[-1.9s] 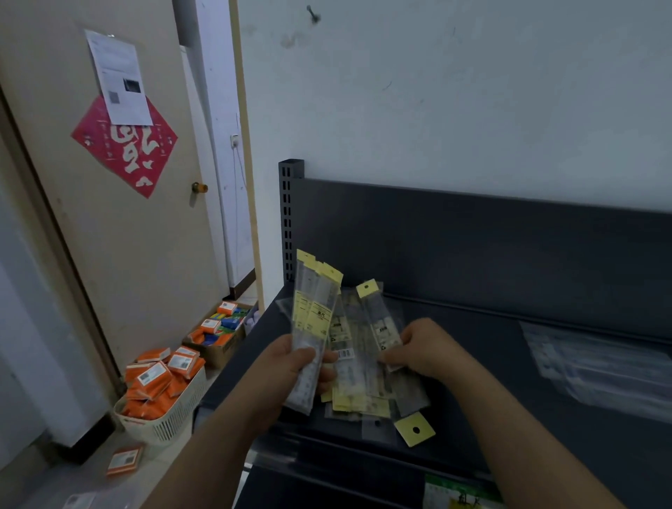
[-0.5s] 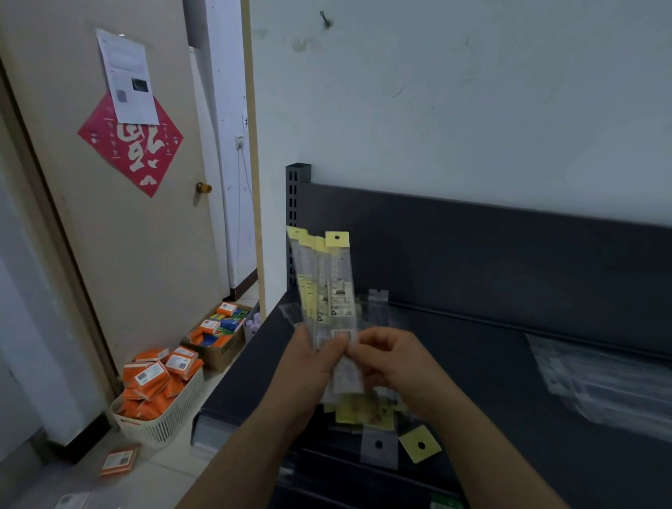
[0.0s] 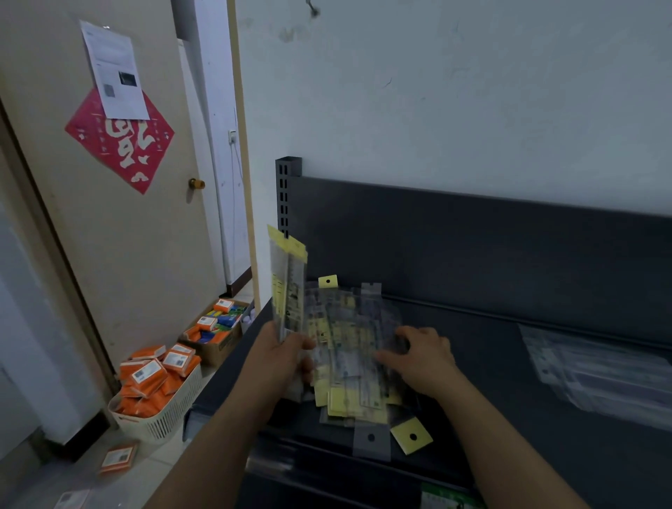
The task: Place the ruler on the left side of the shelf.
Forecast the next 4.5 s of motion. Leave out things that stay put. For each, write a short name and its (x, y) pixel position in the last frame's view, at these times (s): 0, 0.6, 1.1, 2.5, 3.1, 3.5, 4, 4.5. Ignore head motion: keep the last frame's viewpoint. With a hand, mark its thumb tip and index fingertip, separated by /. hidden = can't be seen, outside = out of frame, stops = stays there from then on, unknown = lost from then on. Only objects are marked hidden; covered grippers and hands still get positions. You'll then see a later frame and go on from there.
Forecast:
bunch of yellow-tagged rulers: (289, 306) (286, 321) (287, 321) (310, 322) (306, 308) (335, 303) (400, 342) (496, 310)
loose pile of packaged rulers: (352, 352) (352, 352) (352, 352) (352, 352) (352, 352) (352, 352) (352, 352) (392, 358)
left hand: (300, 338)/(304, 338) (294, 344)/(299, 342) (296, 349)/(304, 349) (321, 346)/(332, 346) (311, 325)/(319, 322) (326, 302)/(345, 318) (412, 368)/(413, 349) (377, 305)/(347, 291)
right hand: (375, 348)/(395, 330) (360, 350)/(352, 325) (364, 346)/(362, 341) (345, 373)/(384, 362) (445, 309)/(434, 312) (494, 337)/(473, 323) (437, 279)/(437, 280) (479, 295)/(472, 301)

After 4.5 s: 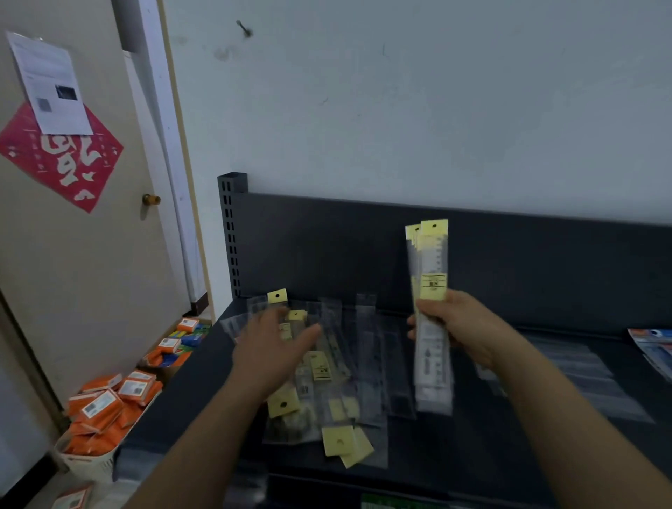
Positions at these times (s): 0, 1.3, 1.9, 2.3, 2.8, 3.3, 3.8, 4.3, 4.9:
bunch of yellow-tagged rulers: (432, 315) (487, 361) (301, 357) (305, 352) (304, 325) (296, 330) (287, 335) stops
loose pile of packaged rulers: (320, 373) (438, 387) (418, 375) stops
left hand: (318, 318)/(292, 305) (422, 356)/(411, 335) (279, 358)/(278, 347) (274, 349)/(272, 339) (266, 315)/(274, 305) (271, 329)/(270, 299) (258, 343)/(266, 309) (382, 366)/(374, 368) (405, 369)/(386, 382)
right hand: (416, 301)/(410, 308) (468, 342)/(459, 348) (320, 360)/(318, 348) (355, 351)/(349, 342) (329, 326)/(326, 315) (313, 336)/(323, 306) (301, 346)/(327, 311) (463, 397)/(488, 400) (475, 380)/(490, 396)

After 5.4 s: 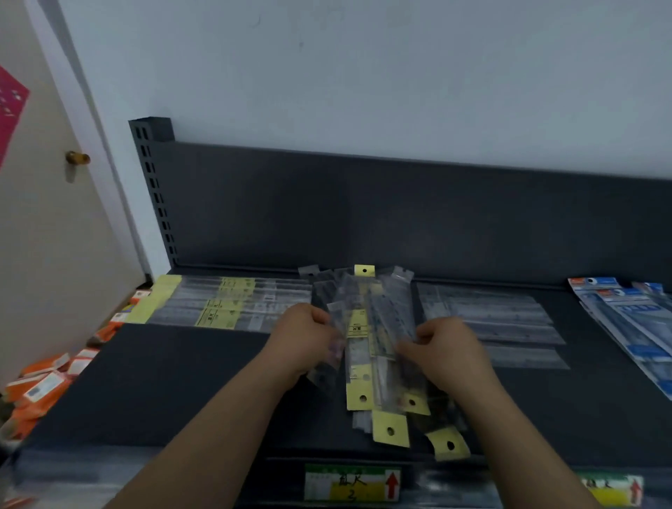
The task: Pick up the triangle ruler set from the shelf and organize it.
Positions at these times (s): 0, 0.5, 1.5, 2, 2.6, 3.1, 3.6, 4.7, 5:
loose pile of packaged rulers: (373, 352) (373, 352) (373, 352) (373, 352) (373, 352) (373, 352) (368, 361) (330, 356) (339, 354)
ruler in clear sleeve: (520, 358) (520, 358) (483, 381) (492, 353) (492, 329) (488, 321) (504, 326) stops
bunch of clear-sleeved rulers: hidden hidden hidden hidden hidden hidden hidden (280, 302) (296, 302)
left hand: (328, 331)/(336, 333) (330, 333)/(319, 333) (457, 376)/(452, 364) (460, 327)/(465, 315) (473, 326)/(465, 310) (475, 321)/(458, 302) (366, 332)/(337, 324) (261, 323)/(272, 317) (269, 324)/(275, 319)
right hand: (401, 342)/(430, 354) (400, 341)/(394, 343) (512, 393)/(507, 368) (559, 368)/(553, 352) (542, 330)/(544, 320) (536, 324)/(530, 299) (440, 322)/(427, 303) (323, 336)/(346, 339) (358, 310)/(359, 321)

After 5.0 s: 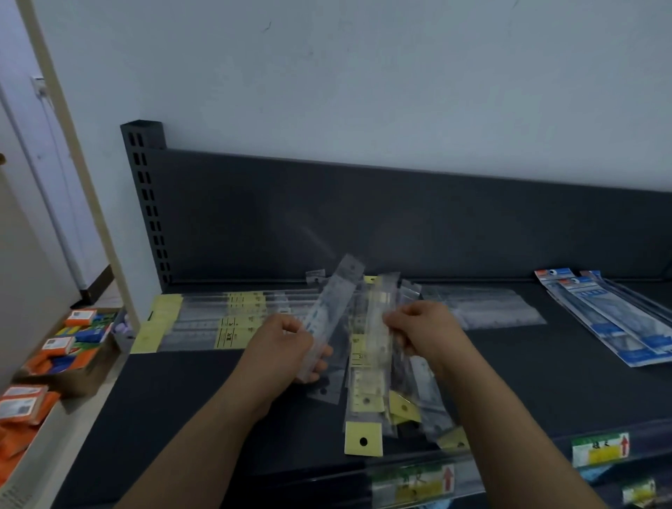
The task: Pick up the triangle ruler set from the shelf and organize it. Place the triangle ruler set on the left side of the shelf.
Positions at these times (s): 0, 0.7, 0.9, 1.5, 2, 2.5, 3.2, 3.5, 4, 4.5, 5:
bunch of clear-sleeved rulers: (330, 315) (299, 302) (300, 302) (337, 317) (306, 293) (327, 300) (337, 327) (350, 308) (332, 325) (331, 322) (354, 326)
left hand: (305, 340)/(309, 334) (307, 328)/(313, 319) (308, 336)/(312, 328) (331, 347)/(341, 340) (294, 323)/(309, 313) (352, 332)/(361, 324) (342, 337)/(355, 340) (369, 331)/(365, 324) (353, 359)/(357, 348) (347, 357)/(355, 347) (380, 347)/(379, 335)
right hand: (385, 316)/(389, 328) (349, 344)/(374, 326) (371, 336)/(376, 303) (376, 332)/(361, 326) (402, 296)/(402, 285) (395, 349)/(399, 361) (429, 366)/(440, 373) (432, 383)/(431, 369) (403, 345)/(449, 366) (433, 352)/(443, 373) (398, 345)/(389, 352)

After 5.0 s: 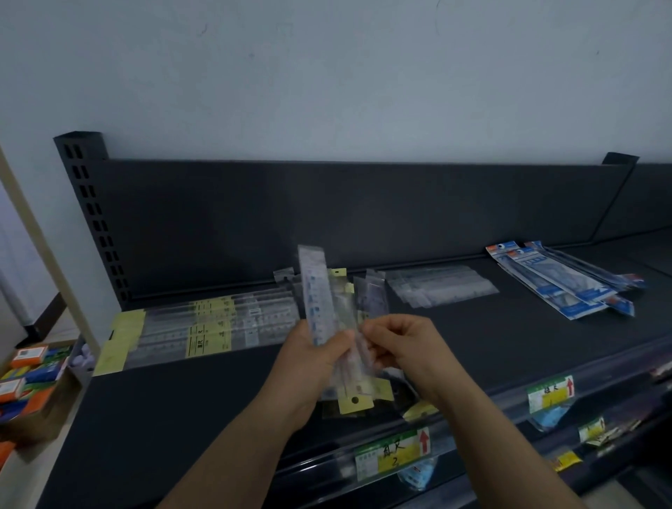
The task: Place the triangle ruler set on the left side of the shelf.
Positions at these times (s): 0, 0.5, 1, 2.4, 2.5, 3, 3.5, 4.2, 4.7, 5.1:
bunch of clear-sleeved rulers: (323, 315) (303, 315) (299, 316) (300, 322) (301, 321) (301, 323) (342, 308) (319, 308) (324, 294) (322, 282)
left hand: (350, 331)/(348, 320) (330, 330)/(328, 315) (320, 330)/(322, 316) (323, 335)/(324, 326) (322, 337)/(324, 326) (322, 339)/(323, 328) (358, 312)/(355, 306) (343, 325)/(335, 309) (339, 294)/(341, 300) (339, 300)/(332, 280)
right hand: (366, 327)/(359, 334) (377, 333)/(378, 332) (361, 344)/(388, 351) (405, 360)/(422, 362) (404, 346)/(421, 352) (372, 354)/(402, 355) (384, 320)/(383, 338) (417, 344)/(430, 352) (391, 321)/(394, 336) (342, 327)/(328, 317)

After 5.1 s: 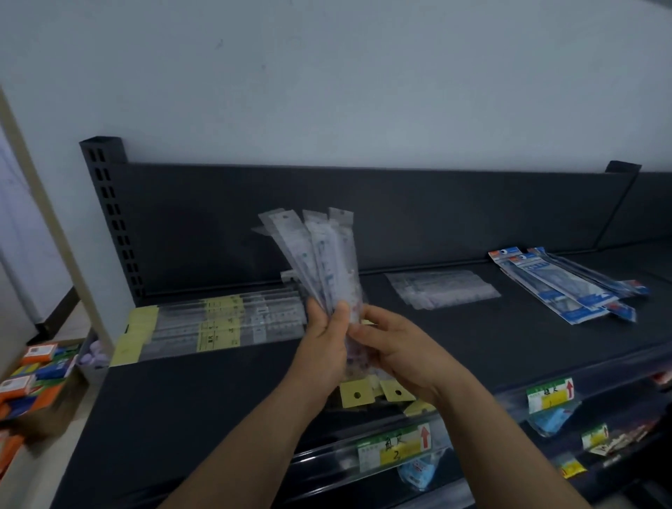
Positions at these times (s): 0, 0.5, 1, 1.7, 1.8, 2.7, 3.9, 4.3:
bunch of clear-sleeved rulers: (328, 281) (203, 337) (209, 385) (227, 365) (257, 346) (472, 286) (476, 313) (476, 315)
left hand: (343, 298)/(337, 279) (184, 349)/(131, 289) (171, 385)/(168, 357) (177, 367)/(191, 341) (209, 349)/(223, 324) (444, 286)/(442, 274) (458, 315)/(419, 286) (463, 322)/(420, 294)
right hand: (346, 324)/(333, 315) (265, 357)/(252, 345) (254, 385)/(247, 350) (275, 356)/(263, 346) (303, 342)/(291, 331) (496, 286)/(488, 276) (504, 310)/(497, 273) (498, 314)/(497, 275)

